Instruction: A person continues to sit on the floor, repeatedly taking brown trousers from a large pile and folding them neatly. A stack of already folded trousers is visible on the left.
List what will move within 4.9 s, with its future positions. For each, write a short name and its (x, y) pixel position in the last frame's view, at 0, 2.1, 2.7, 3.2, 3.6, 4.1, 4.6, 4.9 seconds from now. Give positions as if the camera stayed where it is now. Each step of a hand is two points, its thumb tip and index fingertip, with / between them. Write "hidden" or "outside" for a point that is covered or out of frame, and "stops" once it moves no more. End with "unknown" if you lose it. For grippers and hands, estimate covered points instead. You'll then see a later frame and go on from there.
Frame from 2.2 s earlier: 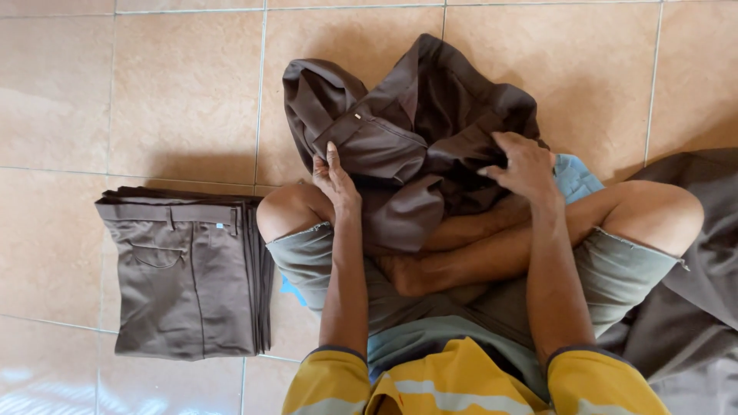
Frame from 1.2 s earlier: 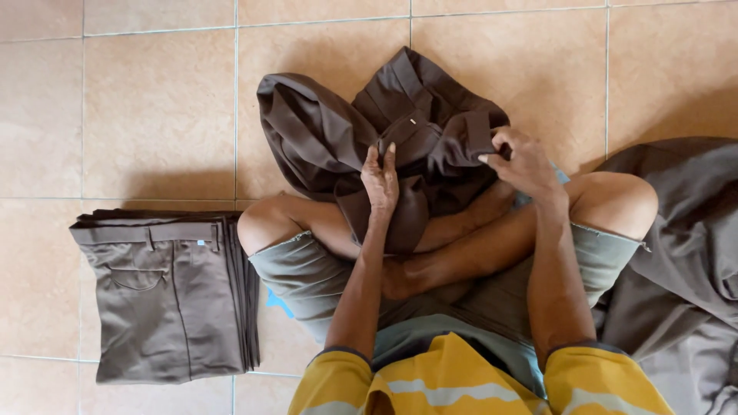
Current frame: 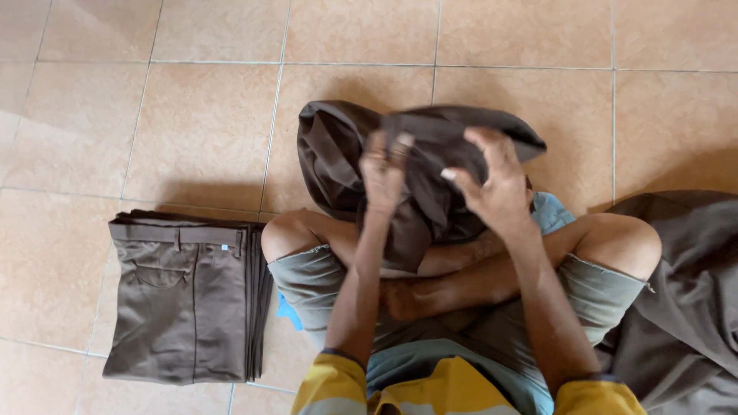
brown trousers: (409, 167) (444, 135) (453, 147) (460, 147) (460, 133) (468, 140) (472, 136) (433, 137)
left hand: (405, 141)/(398, 130) (242, 178)/(234, 190) (246, 176)/(239, 185) (249, 175)/(241, 184) (249, 177)/(242, 185) (262, 168)/(231, 188) (447, 163)/(459, 152) (352, 127)/(362, 115)
right hand: (447, 171)/(468, 138) (555, 184)/(568, 168) (471, 180)/(466, 168) (477, 199)/(465, 185) (500, 156)/(500, 155) (490, 167)/(487, 166) (478, 166)/(476, 166) (474, 169)/(489, 163)

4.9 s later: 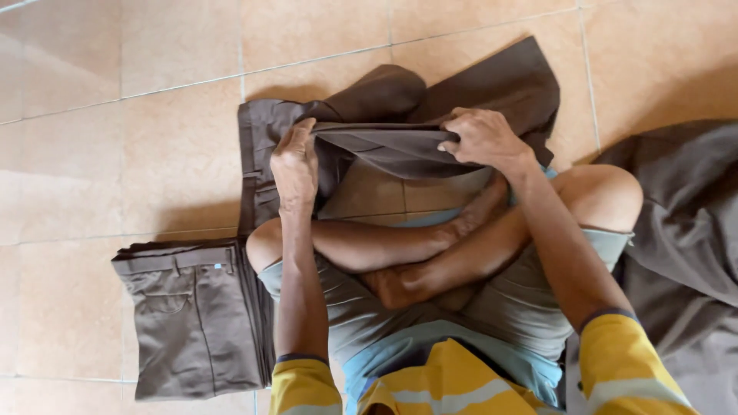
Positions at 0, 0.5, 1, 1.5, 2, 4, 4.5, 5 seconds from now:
brown trousers: (392, 127) (336, 158) (339, 80) (391, 133) (371, 142) (362, 139) stops
left hand: (307, 133)/(314, 119) (253, 136)/(253, 126) (224, 129)/(226, 110) (360, 186)/(353, 168) (334, 193)/(327, 169) (435, 143)/(439, 129) (375, 176)/(360, 148) (358, 157)/(331, 139)
right hand: (441, 150)/(456, 141) (424, 194)/(430, 178) (516, 76)/(514, 59) (490, 143)/(489, 138) (498, 135)/(516, 129) (515, 126)/(517, 126) (515, 132)/(522, 128) (530, 126)/(548, 121)

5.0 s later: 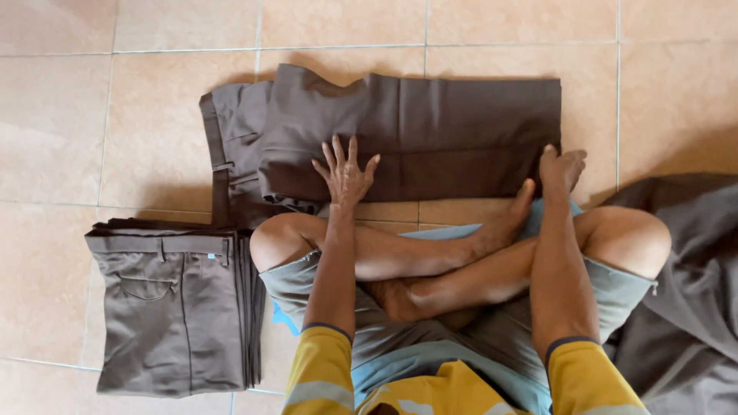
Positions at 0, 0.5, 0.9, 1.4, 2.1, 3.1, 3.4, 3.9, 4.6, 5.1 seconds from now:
brown trousers: (386, 141) (381, 140) (377, 132) (326, 138) (387, 135) (396, 133) (382, 135) (392, 137) (376, 132) (374, 131)
left hand: (380, 158)/(354, 135) (372, 154)/(342, 131) (404, 172)/(386, 141) (421, 189)/(409, 184) (419, 180)/(409, 178) (440, 157)/(433, 162) (417, 165)/(410, 162) (404, 166)/(371, 147) (396, 153)/(386, 154) (387, 160)/(384, 164)
right hand: (553, 152)/(571, 150) (541, 148)/(545, 150) (549, 144)/(556, 143) (420, 108)/(421, 104) (596, 131)/(636, 117) (457, 165)/(453, 151) (548, 130)/(575, 128) (538, 142)/(557, 138) (526, 136)/(542, 142) (526, 141)/(542, 140)

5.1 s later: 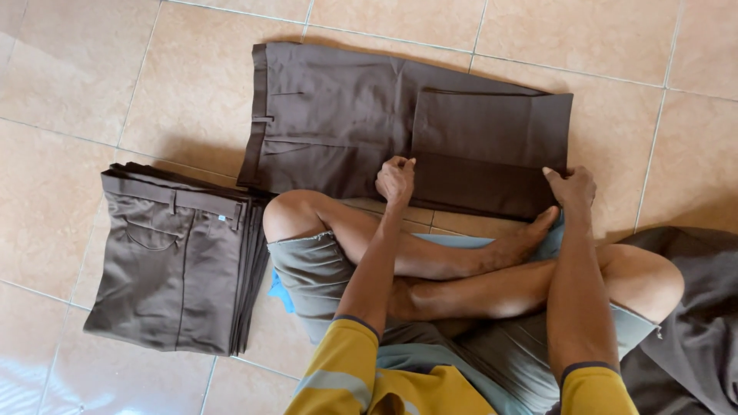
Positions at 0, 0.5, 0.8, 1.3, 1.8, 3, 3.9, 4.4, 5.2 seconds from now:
brown trousers: (404, 133) (430, 137) (386, 133) (426, 139) (405, 136) (434, 137) (432, 141) (441, 141) (421, 94)
left hand: (411, 163)/(408, 167) (448, 169)/(443, 171) (392, 133)/(404, 146) (458, 168)/(449, 159) (338, 137)/(329, 136) (396, 165)/(373, 132) (364, 165)/(350, 165) (430, 178)/(420, 175) (388, 176)/(383, 156)
right hand: (552, 172)/(567, 173) (593, 144)/(607, 145) (436, 149)/(439, 137) (532, 180)/(543, 183) (508, 172)/(499, 177) (443, 168)/(467, 141) (442, 167)/(467, 143) (381, 146)/(419, 144) (491, 111)/(501, 83)

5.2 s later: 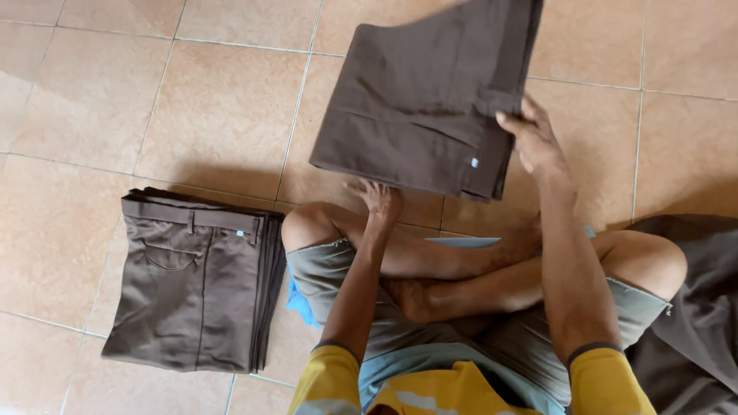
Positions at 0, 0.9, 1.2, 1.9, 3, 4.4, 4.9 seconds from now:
brown trousers: (427, 104) (451, 137) (445, 138) (443, 140) (440, 145) stops
left hand: (397, 185)/(390, 167) (370, 186)/(360, 178) (369, 198)/(367, 199) (379, 130)/(375, 112) (374, 186)/(355, 166) (417, 186)/(377, 160) (403, 159)/(372, 138)
right hand: (493, 114)/(499, 89) (521, 170)/(536, 161) (484, 191)/(480, 164) (421, 219)/(398, 205) (489, 186)/(493, 180) (498, 171)/(513, 167) (471, 165)/(494, 147)

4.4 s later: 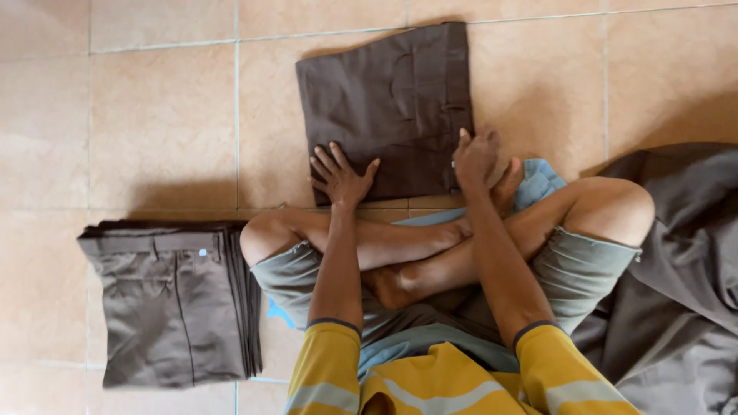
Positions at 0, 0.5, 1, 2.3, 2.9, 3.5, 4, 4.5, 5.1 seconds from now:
brown trousers: (390, 115) (367, 119) (370, 121) (375, 134) (34, 370) outside outside outside (104, 354)
left hand: (379, 164)/(332, 144) (357, 138)/(319, 121) (342, 143)/(304, 136) (337, 148)/(327, 148) (152, 265)/(151, 263) (117, 414)/(125, 411) (174, 368)/(131, 406) (228, 283)/(171, 298) (229, 280)/(196, 285)
right hand: (464, 131)/(479, 123) (430, 132)/(453, 108) (454, 126)/(490, 114) (456, 117)/(478, 110) (297, 126)/(302, 117) (133, 266)/(135, 239) (171, 261)/(138, 248) (231, 206)/(219, 178) (274, 179)/(268, 150)

